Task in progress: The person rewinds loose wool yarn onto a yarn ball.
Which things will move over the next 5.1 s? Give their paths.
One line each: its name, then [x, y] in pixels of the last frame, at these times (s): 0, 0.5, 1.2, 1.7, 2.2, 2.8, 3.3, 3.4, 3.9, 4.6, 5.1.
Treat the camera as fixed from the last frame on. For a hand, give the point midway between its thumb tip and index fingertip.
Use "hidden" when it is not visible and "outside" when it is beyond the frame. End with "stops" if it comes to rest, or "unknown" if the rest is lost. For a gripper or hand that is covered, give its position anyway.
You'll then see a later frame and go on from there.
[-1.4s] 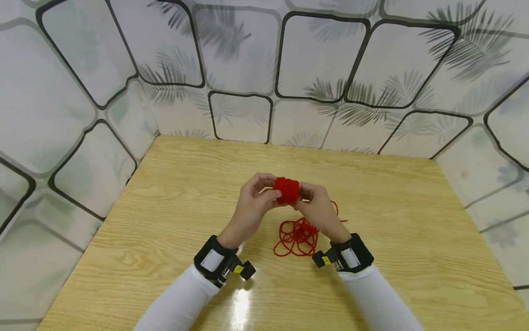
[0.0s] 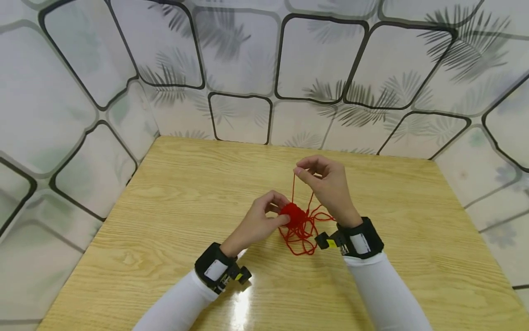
red yarn ball: [292, 216] [293, 216] [276, 186] [274, 192] [281, 210] [292, 231] [281, 200] [277, 195] [276, 197] [285, 216] [290, 223]
loose red yarn: [303, 232] [302, 233] [292, 236] [289, 227] [302, 226] [310, 221] [292, 232] [291, 233] [287, 230] [296, 236] [297, 241]
left hand: [289, 209] [287, 209] [268, 182] [270, 188] [279, 205] [288, 224] [273, 196] [269, 191] [272, 193] [282, 211] [287, 218]
right hand: [297, 168] [296, 168] [283, 215] [292, 212] [300, 177] [297, 166] [285, 203] [283, 212] [287, 219] [300, 176] [297, 165]

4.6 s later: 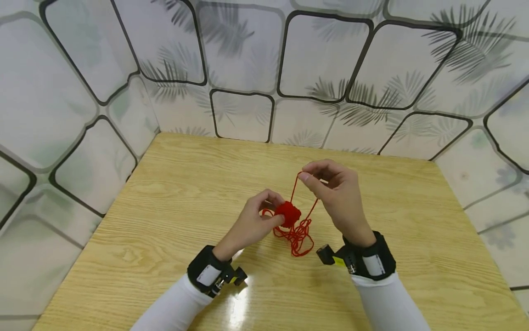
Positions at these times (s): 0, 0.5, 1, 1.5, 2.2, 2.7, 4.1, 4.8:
red yarn ball: [287, 214] [292, 222] [291, 204] [282, 190] [282, 202] [287, 221] [260, 177] [259, 203]
loose red yarn: [298, 234] [299, 239] [295, 235] [289, 235] [314, 232] [313, 204] [298, 239] [321, 225]
left hand: [284, 209] [289, 217] [284, 201] [276, 189] [279, 199] [285, 216] [257, 178] [262, 202]
right hand: [303, 174] [300, 164] [290, 187] [287, 217] [305, 190] [305, 165] [300, 214] [323, 193]

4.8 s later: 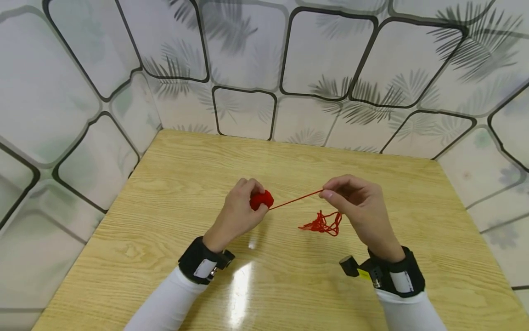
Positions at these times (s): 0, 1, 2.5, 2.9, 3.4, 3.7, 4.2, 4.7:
red yarn ball: [261, 200] [289, 227] [289, 229] [283, 204] [268, 185] [269, 192] [281, 215] [290, 223]
loose red yarn: [323, 223] [315, 233] [313, 231] [308, 241] [308, 244] [312, 244] [327, 230] [313, 215]
left hand: [264, 200] [282, 219] [284, 218] [274, 198] [261, 183] [265, 189] [278, 209] [283, 215]
right hand: [326, 192] [306, 183] [305, 184] [292, 203] [291, 215] [300, 212] [314, 185] [301, 181]

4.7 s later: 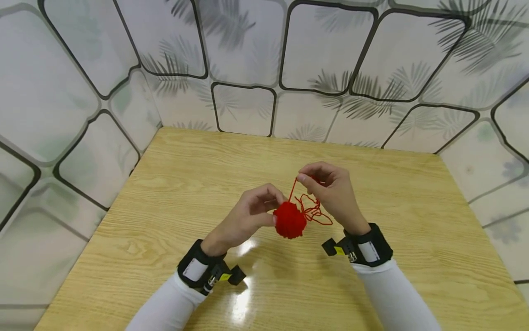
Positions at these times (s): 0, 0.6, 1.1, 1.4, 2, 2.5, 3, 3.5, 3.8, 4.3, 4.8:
red yarn ball: [289, 220] [266, 173] [266, 181] [273, 201] [281, 215] [269, 175] [258, 171] [273, 202] [278, 234] [267, 229] [271, 175]
loose red yarn: [312, 211] [301, 232] [316, 230] [328, 219] [312, 217] [303, 220] [311, 227] [323, 218] [329, 200] [318, 208] [298, 231]
left hand: [282, 211] [257, 172] [262, 181] [271, 198] [274, 205] [259, 173] [253, 171] [271, 198] [276, 226] [263, 218] [259, 173]
right hand: [300, 177] [287, 210] [309, 204] [322, 185] [301, 190] [287, 218] [296, 220] [314, 195] [326, 176] [315, 189] [294, 216]

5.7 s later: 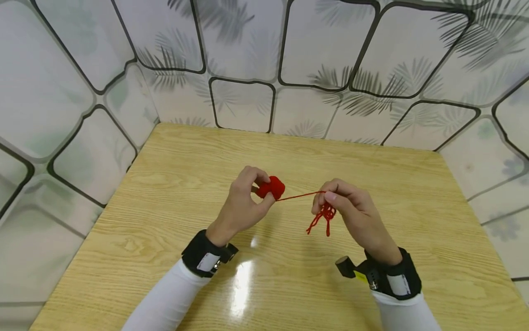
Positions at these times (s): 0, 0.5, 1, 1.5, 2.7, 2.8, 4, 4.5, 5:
red yarn ball: [272, 188] [281, 226] [281, 206] [272, 174] [270, 205] [269, 204] [273, 176] [284, 205] [286, 215]
loose red yarn: [326, 213] [330, 198] [313, 225] [288, 208] [320, 222] [320, 222] [307, 230] [317, 224] [305, 224]
left hand: [268, 187] [277, 217] [271, 197] [262, 170] [269, 200] [269, 200] [265, 175] [278, 199] [278, 205]
right hand: [323, 199] [337, 165] [299, 187] [288, 219] [337, 178] [336, 179] [291, 233] [320, 171] [311, 156]

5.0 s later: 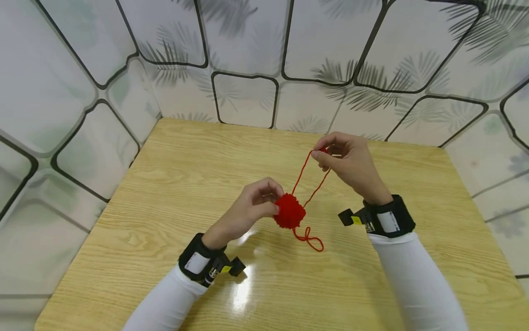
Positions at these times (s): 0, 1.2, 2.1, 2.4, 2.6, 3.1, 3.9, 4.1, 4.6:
red yarn ball: [288, 211] [277, 179] [277, 199] [278, 204] [278, 207] [275, 211] [271, 210] [270, 210] [284, 245]
loose red yarn: [308, 221] [303, 218] [318, 226] [322, 223] [322, 222] [329, 210] [341, 198] [343, 196] [333, 185]
left hand: [281, 202] [270, 175] [275, 194] [276, 198] [276, 201] [274, 205] [272, 205] [272, 205] [280, 229]
right hand: [314, 153] [294, 213] [324, 183] [330, 180] [331, 176] [344, 166] [362, 149] [366, 143] [349, 136]

